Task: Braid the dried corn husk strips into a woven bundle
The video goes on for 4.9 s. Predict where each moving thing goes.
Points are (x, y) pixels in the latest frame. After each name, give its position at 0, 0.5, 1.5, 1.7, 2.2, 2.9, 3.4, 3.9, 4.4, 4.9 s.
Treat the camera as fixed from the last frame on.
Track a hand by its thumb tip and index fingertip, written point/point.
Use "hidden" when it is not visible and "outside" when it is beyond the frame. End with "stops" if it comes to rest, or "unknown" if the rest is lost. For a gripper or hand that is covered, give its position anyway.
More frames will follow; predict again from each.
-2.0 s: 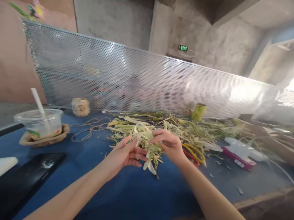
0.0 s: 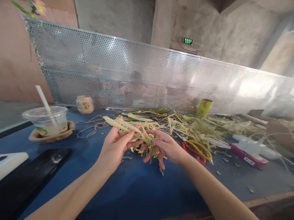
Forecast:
corn husk strip braid: (143, 137) (142, 137) (148, 135) (146, 136) (148, 136) (152, 141) (145, 144) (144, 138) (137, 134) (137, 133)
left hand: (136, 132)/(123, 115) (141, 136)/(134, 118) (141, 139)/(140, 138) (140, 138)/(138, 137) (139, 137)/(119, 114) (157, 159)/(152, 157) (154, 165)/(161, 147) (141, 138)/(153, 135) (132, 129)/(136, 129) (133, 132)/(125, 117)
right hand: (150, 140)/(145, 133) (148, 140)/(145, 144) (152, 137)/(154, 135) (150, 146)/(151, 142) (153, 146)/(155, 154) (155, 142)/(154, 153) (152, 149)/(145, 159) (153, 143)/(145, 132) (150, 142)/(140, 135) (153, 141)/(144, 130)

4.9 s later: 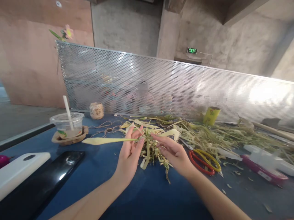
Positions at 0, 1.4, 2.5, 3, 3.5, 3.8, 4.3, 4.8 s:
corn husk strip braid: (146, 139) (150, 148) (149, 141) (149, 146) (146, 151) (149, 154) (150, 148) (152, 151)
left hand: (143, 138)/(135, 124) (149, 138)/(150, 129) (148, 139)/(152, 137) (148, 144)/(150, 154) (147, 139)/(145, 127) (147, 139)/(141, 128) (148, 149)/(143, 132) (150, 153)/(147, 138)
right hand: (160, 147)/(152, 136) (155, 146)/(158, 145) (157, 145)/(156, 145) (155, 147)/(151, 156) (151, 162)/(141, 156) (151, 164)/(141, 159) (154, 146)/(146, 146) (156, 143)/(156, 152)

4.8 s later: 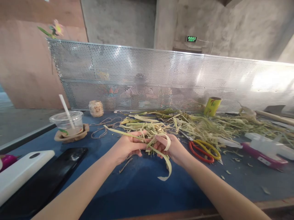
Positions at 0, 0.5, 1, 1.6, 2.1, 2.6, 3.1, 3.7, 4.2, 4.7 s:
corn husk strip braid: (151, 143) (151, 150) (149, 152) (149, 151) (149, 150) (150, 150) (148, 151) (149, 153) stops
left hand: (148, 146)/(146, 131) (153, 149)/(154, 146) (153, 151)/(151, 154) (150, 147)/(150, 155) (149, 147)/(150, 154) (149, 145)/(151, 152) (146, 138)/(144, 127) (149, 140)/(142, 126) (149, 144)/(140, 123) (148, 146)/(139, 122)
right hand: (154, 135)/(154, 144) (154, 138)/(154, 138) (151, 144)/(153, 148) (150, 144)/(153, 147) (152, 144)/(151, 149) (153, 143)/(154, 149) (151, 145)/(154, 151) (151, 140)/(154, 148) (150, 141)/(154, 148) (152, 145)/(153, 148)

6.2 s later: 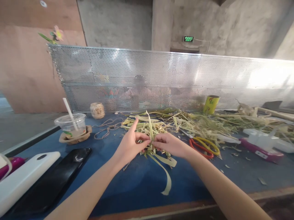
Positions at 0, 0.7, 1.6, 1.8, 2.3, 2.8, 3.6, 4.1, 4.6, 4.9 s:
corn husk strip braid: (151, 151) (152, 152) (152, 154) (153, 155) (154, 161) (154, 161) (154, 161) (154, 161) (154, 161) (153, 156)
short corn husk piece: hidden hidden hidden hidden (147, 134) (147, 132) (147, 134) (155, 132) (201, 102) hidden
left hand: (151, 140)/(136, 117) (150, 141)/(134, 115) (149, 139)/(134, 113) (152, 139)/(131, 115) (147, 136)/(126, 113) (147, 134)/(123, 115) (148, 134)/(126, 114) (141, 132)/(121, 112) (143, 129)/(127, 114) (140, 125)/(126, 113)
right hand: (152, 143)/(158, 150) (154, 144)/(157, 151) (155, 143)/(162, 151) (157, 142)/(163, 150) (157, 143)/(166, 150) (157, 143)/(166, 150) (156, 144)/(165, 151) (167, 131)/(180, 137) (195, 105)/(194, 116) (150, 149)/(151, 145)

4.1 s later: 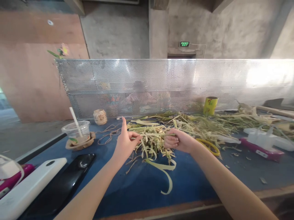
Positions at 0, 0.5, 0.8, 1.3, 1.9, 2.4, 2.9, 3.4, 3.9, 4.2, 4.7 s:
corn husk strip braid: (154, 164) (154, 164) (153, 158) (148, 147) (144, 142) (143, 147) (138, 147) (144, 144) (148, 141) (149, 146) (144, 140)
short corn husk piece: (154, 135) (196, 105) hidden hidden hidden hidden hidden hidden hidden hidden hidden
left hand: (141, 136)/(122, 118) (142, 133)/(128, 120) (140, 129)/(127, 118) (144, 132)/(149, 137) (145, 138)/(148, 130) (146, 138)/(148, 140) (143, 137)/(148, 134) (146, 141)/(149, 133) (145, 141)/(148, 131) (148, 151)/(152, 137) (142, 138)/(142, 124)
right hand: (165, 134)/(178, 139) (190, 108)/(190, 119) (150, 152)/(151, 147) (153, 141)/(157, 148) (148, 132)/(150, 137) (147, 132)/(152, 137) (134, 134)/(133, 122) (150, 142)/(147, 134) (156, 139)/(152, 137) (155, 140)/(151, 138) (150, 145)/(145, 140)

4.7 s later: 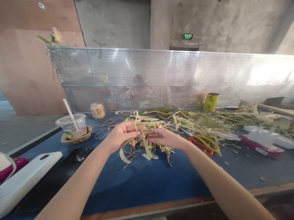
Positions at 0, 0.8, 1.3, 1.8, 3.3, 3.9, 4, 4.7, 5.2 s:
corn husk strip braid: (143, 136) (144, 135) (146, 135) (143, 134) (148, 144) (141, 133) (141, 136) (142, 138) (142, 140)
left hand: (141, 133)/(141, 118) (140, 131)/(139, 116) (144, 137)/(141, 116) (145, 133)/(143, 119) (151, 146)/(143, 121) (138, 130)/(131, 120) (138, 129)/(130, 120) (141, 132)/(136, 120) (140, 136)/(137, 124)
right hand: (149, 140)/(144, 136) (149, 140)/(146, 145) (152, 131)/(152, 135) (157, 130)/(152, 130) (149, 117)/(148, 122) (147, 139)/(135, 136) (145, 138)/(136, 139) (144, 139)/(145, 140) (145, 138)/(143, 140)

